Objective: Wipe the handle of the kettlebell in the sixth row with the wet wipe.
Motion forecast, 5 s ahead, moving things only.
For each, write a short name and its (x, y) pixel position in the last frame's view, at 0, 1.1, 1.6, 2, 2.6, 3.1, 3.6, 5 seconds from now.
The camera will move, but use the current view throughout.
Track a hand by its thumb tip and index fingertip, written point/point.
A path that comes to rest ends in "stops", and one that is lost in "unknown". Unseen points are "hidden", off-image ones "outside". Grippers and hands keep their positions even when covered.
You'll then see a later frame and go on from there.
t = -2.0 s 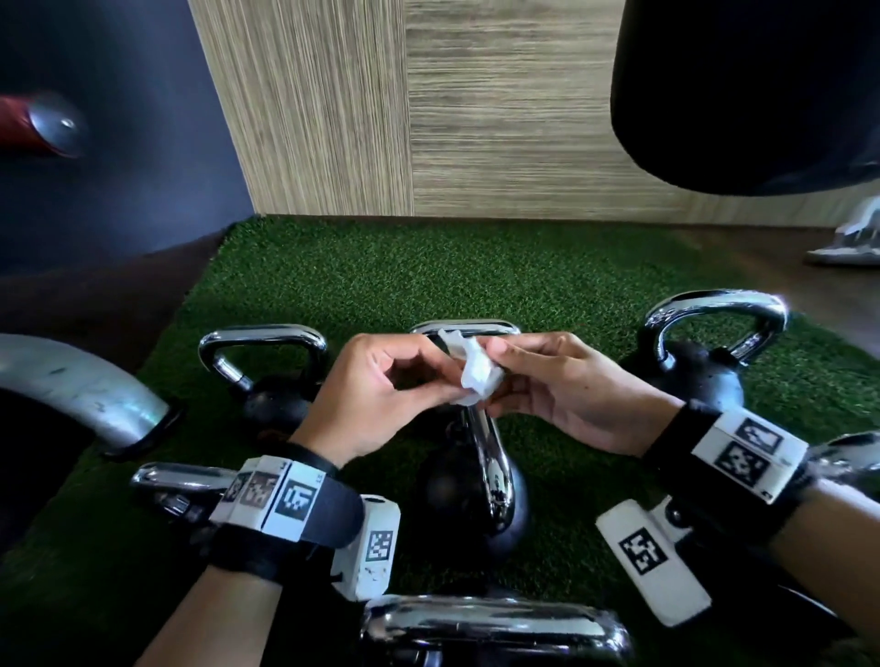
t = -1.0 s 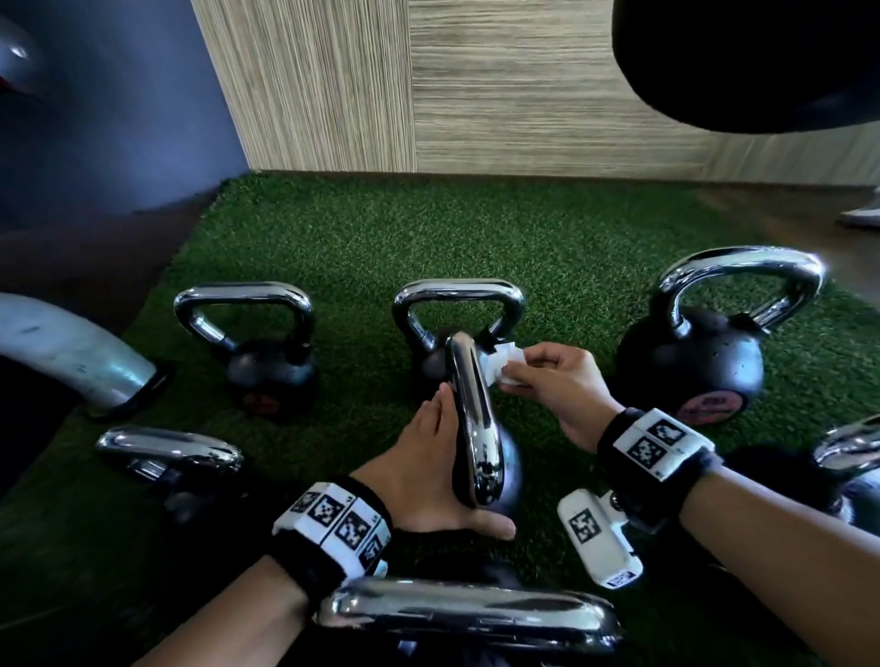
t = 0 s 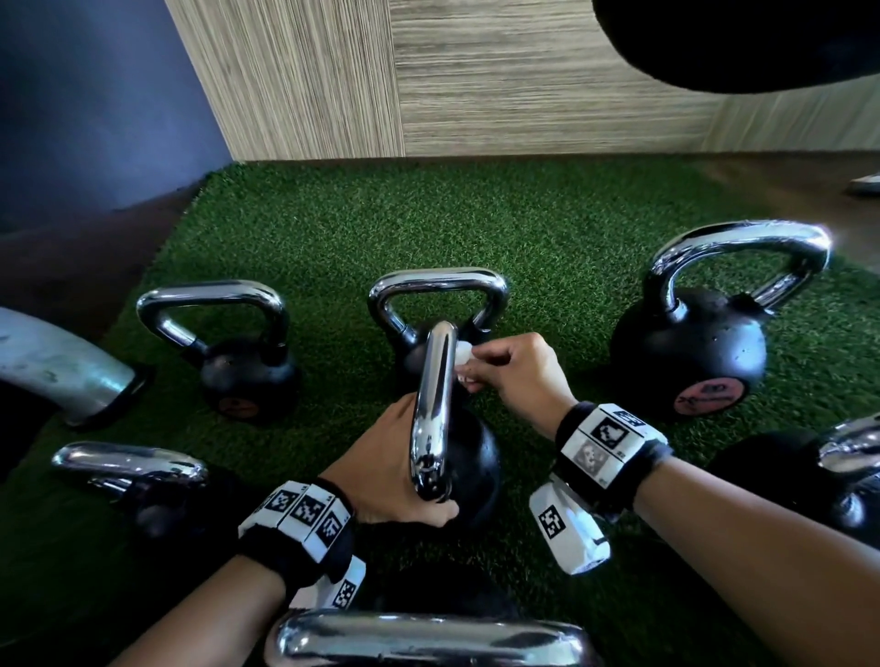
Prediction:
white wet wipe: (463, 358) (425, 400) (420, 422) (427, 420) (437, 417) (446, 378) (454, 342) (457, 328)
left hand: (457, 509)/(452, 410) (447, 466)/(452, 410) (442, 479)/(460, 398) (442, 473)/(444, 409) (445, 493)/(465, 416) (446, 491)/(447, 395) (448, 488)/(438, 402) (416, 387)/(421, 389)
right hand: (462, 365)/(466, 362) (428, 408)/(433, 397) (434, 434)/(427, 417) (421, 415)/(428, 426) (439, 427)/(426, 421) (434, 383)/(419, 374) (444, 350)/(456, 345) (456, 340)/(427, 331)

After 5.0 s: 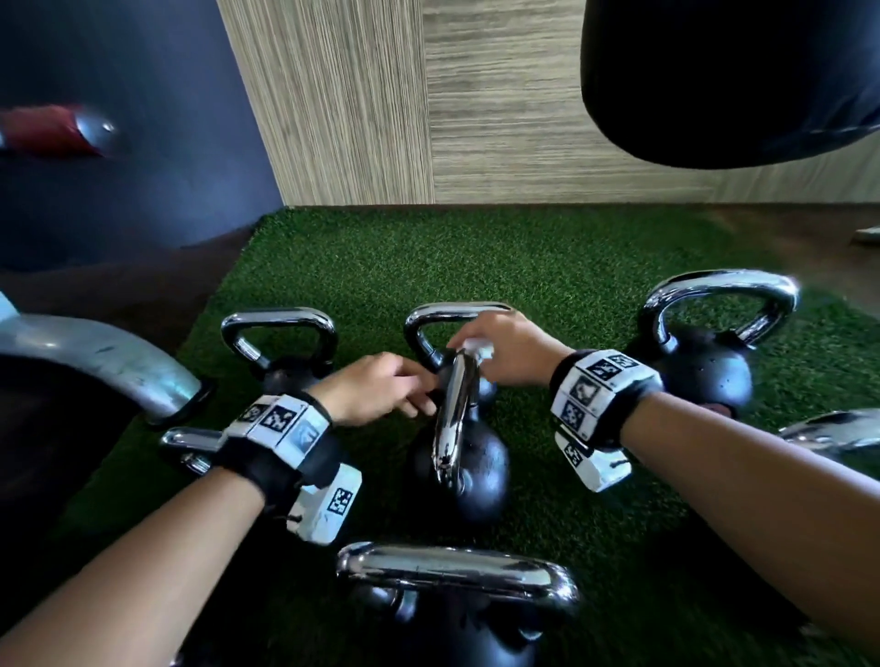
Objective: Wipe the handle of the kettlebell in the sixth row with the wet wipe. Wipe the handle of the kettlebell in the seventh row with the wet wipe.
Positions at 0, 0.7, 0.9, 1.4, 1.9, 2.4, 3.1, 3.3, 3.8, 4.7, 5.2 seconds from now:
white wet wipe: (477, 349) (529, 397) (530, 402) (534, 402) (500, 482) (450, 577) (512, 586) (542, 588) (601, 613) (588, 509) (393, 541)
black kettlebell with chrome handle: (459, 443) (468, 458) (467, 461) (466, 457) (459, 451) stops
black kettlebell with chrome handle: (454, 612) (454, 612) (454, 612) (454, 612) (454, 612) (441, 621) (445, 646) (446, 650) outside outside outside
left hand: (444, 393)/(447, 397) (413, 425)/(463, 392) (418, 421)/(435, 400) (421, 426)/(445, 387) (326, 575)/(390, 527) outside/(412, 573) outside/(428, 556) outside/(426, 562) outside/(427, 571) (353, 607)/(367, 525) (358, 495)/(423, 527)
right hand: (477, 359)/(453, 352) (525, 410)/(543, 408) (523, 423)/(537, 415) (532, 425)/(533, 418) (511, 498)/(474, 461) (458, 593)/(443, 577) (532, 598)/(517, 608) (553, 588)/(544, 590) (599, 596)/(596, 622) (585, 533)/(572, 495) (384, 569)/(391, 499)

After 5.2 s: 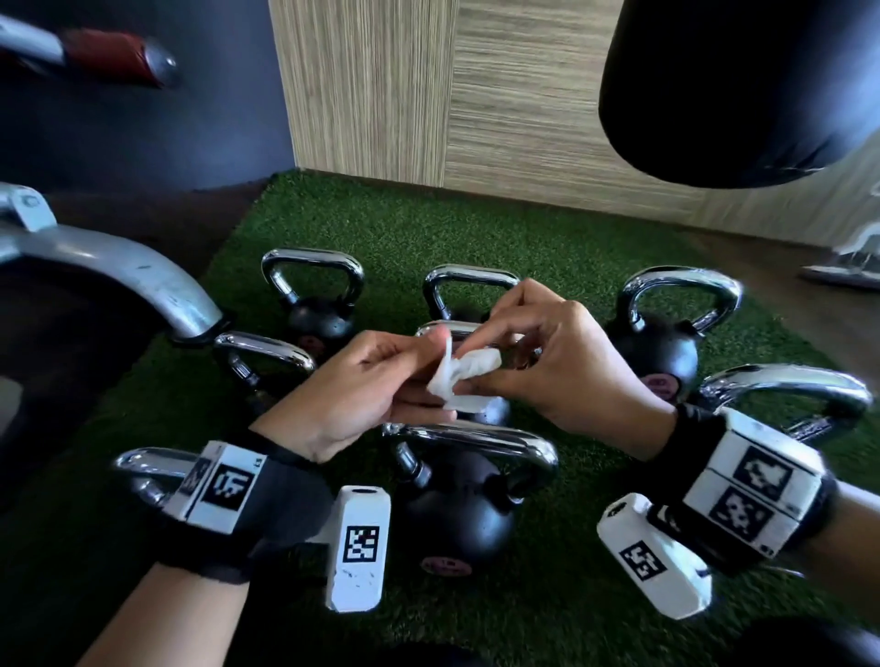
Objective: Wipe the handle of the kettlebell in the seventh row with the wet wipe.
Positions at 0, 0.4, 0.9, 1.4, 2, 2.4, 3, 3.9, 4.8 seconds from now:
white wet wipe: (461, 374) (468, 405) (492, 430) (381, 431) (395, 487) (408, 473) (449, 439) (458, 390) (442, 534)
left hand: (446, 338)/(476, 374) (470, 386)/(486, 373) (491, 438)/(488, 437) (378, 413)/(396, 402) (394, 472)/(402, 491) (418, 450)/(403, 473) (448, 442)/(441, 447) (453, 391)/(465, 384) (441, 538)/(446, 539)
right hand: (454, 388)/(461, 348) (491, 447)/(491, 300) (498, 535)/(500, 483) (497, 516)/(507, 485) (492, 522)/(496, 476) (510, 557)/(521, 521) (466, 512)/(479, 455) (468, 509)/(471, 450) (465, 508)/(472, 454)

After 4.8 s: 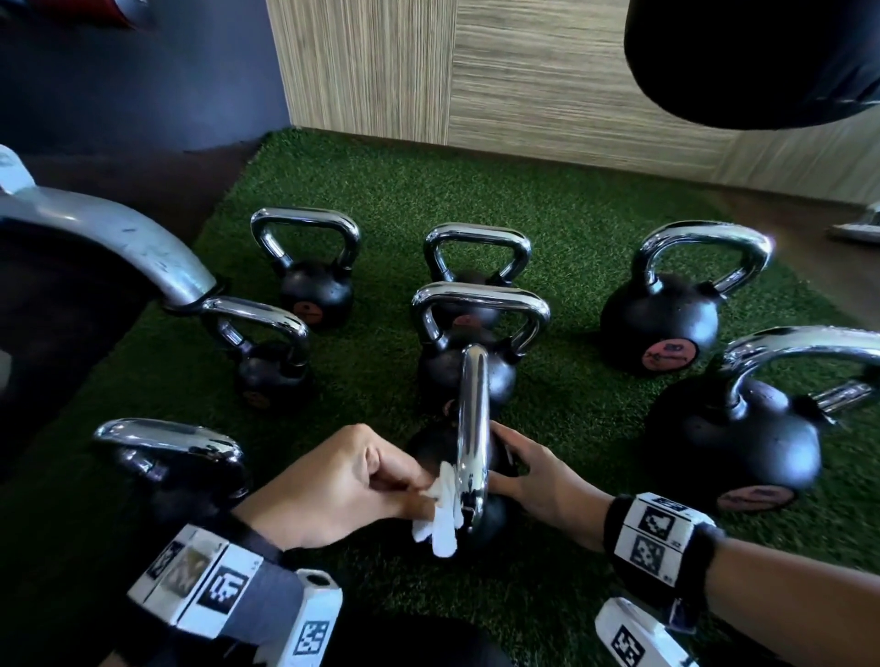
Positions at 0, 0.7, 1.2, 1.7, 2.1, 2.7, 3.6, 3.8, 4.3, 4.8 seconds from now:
white wet wipe: (440, 509) (438, 530) (447, 400) (482, 393) (490, 409) (485, 378) (469, 437) (467, 453) (475, 471) (466, 494)
black kettlebell with chrome handle: (466, 465) (462, 462) (473, 461) (473, 461) (458, 463) (464, 458) (457, 435) (456, 435) (461, 435) (456, 444)
left hand: (438, 513)/(444, 514) (437, 521)/(458, 509) (430, 409)/(451, 388) (415, 414)/(480, 371) (431, 551)/(458, 425) (493, 543)/(481, 423) (479, 517)/(498, 414) (471, 519)/(503, 427) (468, 524)/(483, 445) (470, 533)/(495, 434)
right hand: (466, 480)/(475, 423) (466, 481)/(481, 424) (489, 420)/(488, 383) (484, 403)/(488, 373) (494, 406)/(499, 397) (483, 378)/(488, 358) (472, 441)/(472, 423) (471, 459)/(472, 441) (470, 467)/(452, 453) (456, 479)/(448, 476)

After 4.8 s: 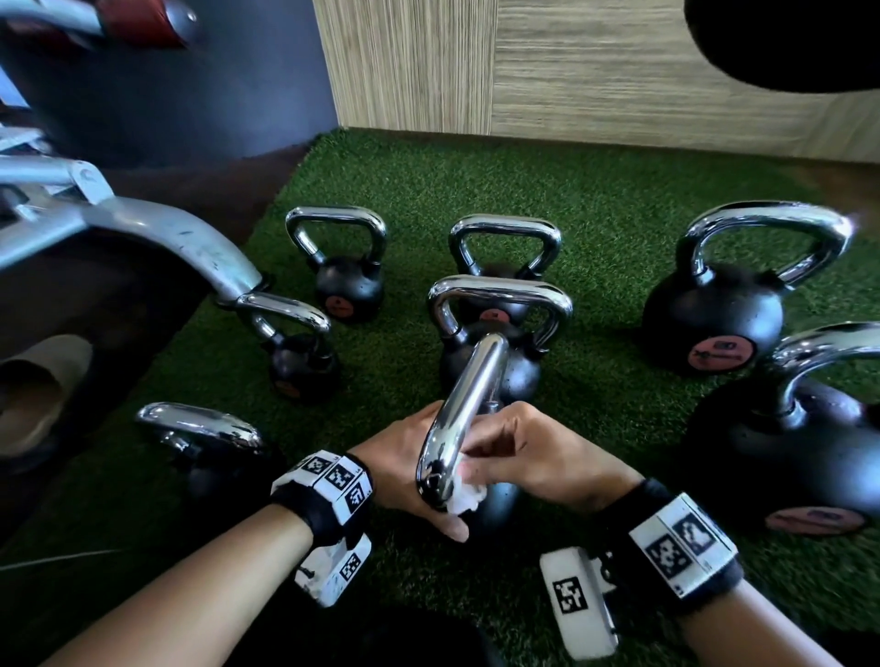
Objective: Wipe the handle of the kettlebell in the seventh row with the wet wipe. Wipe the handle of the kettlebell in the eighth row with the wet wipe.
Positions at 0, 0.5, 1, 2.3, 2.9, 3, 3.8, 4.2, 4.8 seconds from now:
white wet wipe: (465, 492) (469, 455) (497, 378) (476, 482) (499, 459) (504, 454) (586, 411) (509, 550) outside
black kettlebell with chrome handle: (466, 440) (466, 442) (472, 446) (462, 448) (465, 449) (460, 452) (444, 463) stops
black kettlebell with chrome handle: (434, 658) (434, 658) (434, 658) (434, 658) (434, 658) (434, 658) (434, 658) (434, 658) outside
left hand: (473, 532)/(505, 432) (474, 536)/(494, 446) (460, 530)/(479, 419) (428, 456)/(467, 405) (490, 382)/(492, 363) (443, 372)/(457, 358) (342, 446)/(363, 395) outside/(353, 637) outside
right hand: (456, 476)/(447, 472) (467, 455)/(462, 436) (484, 392)/(504, 387) (473, 472)/(447, 472) (422, 484)/(473, 481) (462, 491)/(504, 482) (535, 447)/(542, 394) (480, 607)/(470, 473) outside/(442, 657)

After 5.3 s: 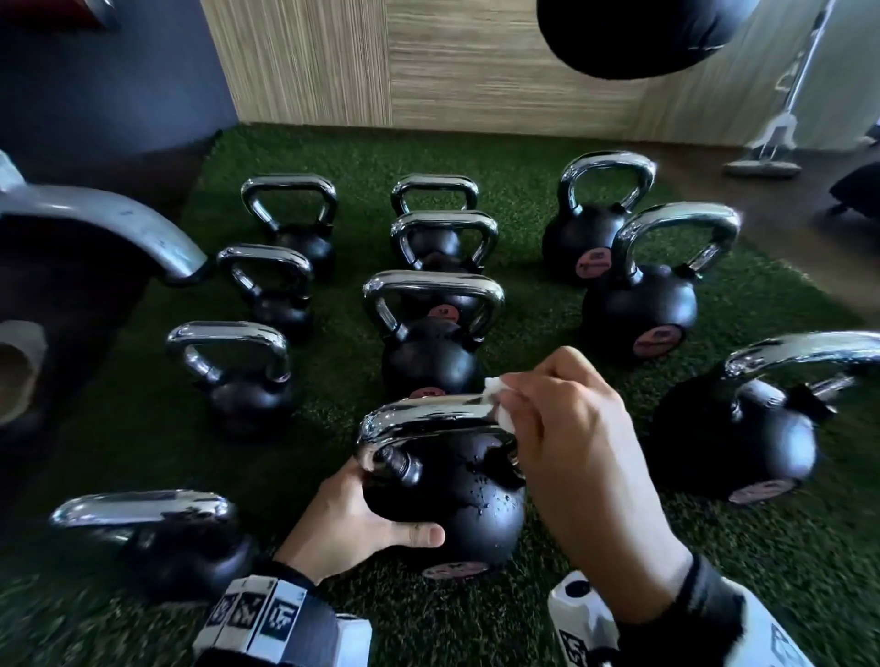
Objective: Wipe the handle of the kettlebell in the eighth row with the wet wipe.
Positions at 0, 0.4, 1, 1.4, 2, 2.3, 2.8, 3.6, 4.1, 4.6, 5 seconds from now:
white wet wipe: (496, 400) (553, 417) (546, 474) (557, 512) (517, 526) (477, 410) (437, 401) (370, 476) (406, 403) (438, 399) (438, 377)
black kettlebell with chrome handle: (448, 481) (449, 483) (453, 487) (460, 486) (460, 486) (459, 486) (457, 485) (453, 483) (468, 474) (462, 470) (461, 467)
left hand: (441, 544)/(410, 466) (441, 543)/(408, 455) (444, 543)/(410, 467) (449, 513)/(443, 542) (495, 514)/(520, 493) (462, 422)/(465, 389) (424, 399)/(432, 374) (371, 491)/(367, 467) (415, 414)/(403, 401) (432, 404)/(432, 388) (433, 380)/(429, 365)
right hand: (505, 394)/(498, 408) (556, 402)/(539, 385) (556, 453)/(535, 462) (561, 515)/(566, 496) (528, 541)/(564, 492) (502, 485)/(516, 445) (492, 475)/(500, 449) (489, 473)/(494, 443) (493, 559)/(498, 512) (463, 458)/(468, 419) (466, 460)/(472, 426)

